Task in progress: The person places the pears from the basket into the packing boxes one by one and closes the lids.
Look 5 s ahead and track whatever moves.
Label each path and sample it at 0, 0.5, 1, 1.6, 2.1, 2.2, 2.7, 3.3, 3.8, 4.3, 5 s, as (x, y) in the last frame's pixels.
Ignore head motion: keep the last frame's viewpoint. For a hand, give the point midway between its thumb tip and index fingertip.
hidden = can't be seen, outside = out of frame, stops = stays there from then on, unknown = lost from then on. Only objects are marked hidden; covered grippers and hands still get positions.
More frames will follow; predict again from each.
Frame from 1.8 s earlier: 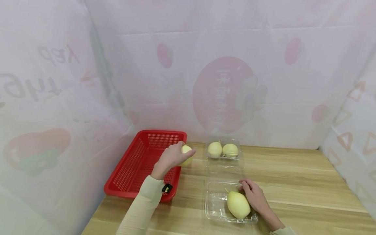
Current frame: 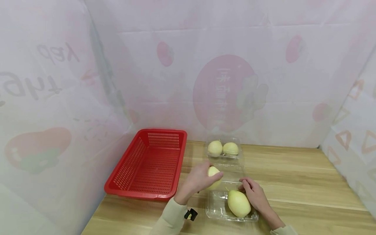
yellow pear: (212, 178) (218, 185) (221, 190) (221, 194) (219, 197) (219, 196) (219, 197) stops
left hand: (213, 172) (219, 177) (223, 183) (221, 187) (220, 186) (219, 184) (208, 174) (204, 178) (205, 178) (204, 179) (205, 181)
right hand: (236, 180) (235, 180) (235, 180) (236, 180) (235, 180) (235, 180) (236, 179) (241, 175) (241, 177) stops

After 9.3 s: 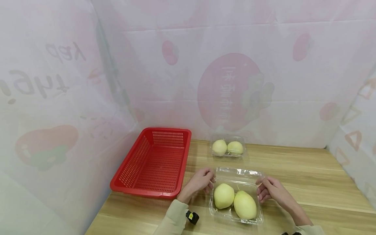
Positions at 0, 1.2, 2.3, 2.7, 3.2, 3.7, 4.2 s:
left hand: (209, 175) (210, 177) (207, 182) (207, 188) (208, 193) stops
right hand: (252, 181) (251, 185) (249, 186) (249, 186) (249, 186) (251, 194) (251, 198)

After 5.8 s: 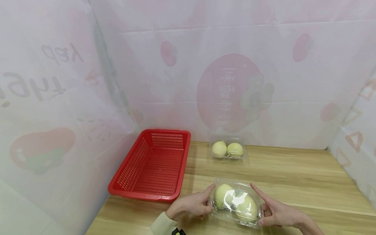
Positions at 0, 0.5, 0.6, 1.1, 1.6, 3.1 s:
yellow pear: (224, 196) (224, 196) (225, 196) (223, 193) (224, 188) (222, 172)
clear plastic clamshell box: (236, 202) (236, 202) (236, 202) (235, 198) (235, 193) (232, 175)
yellow pear: (246, 208) (246, 208) (246, 208) (244, 204) (244, 198) (241, 177)
left hand: (209, 195) (209, 195) (209, 195) (208, 192) (208, 187) (208, 167)
right hand: (251, 201) (251, 200) (251, 200) (249, 197) (248, 192) (249, 175)

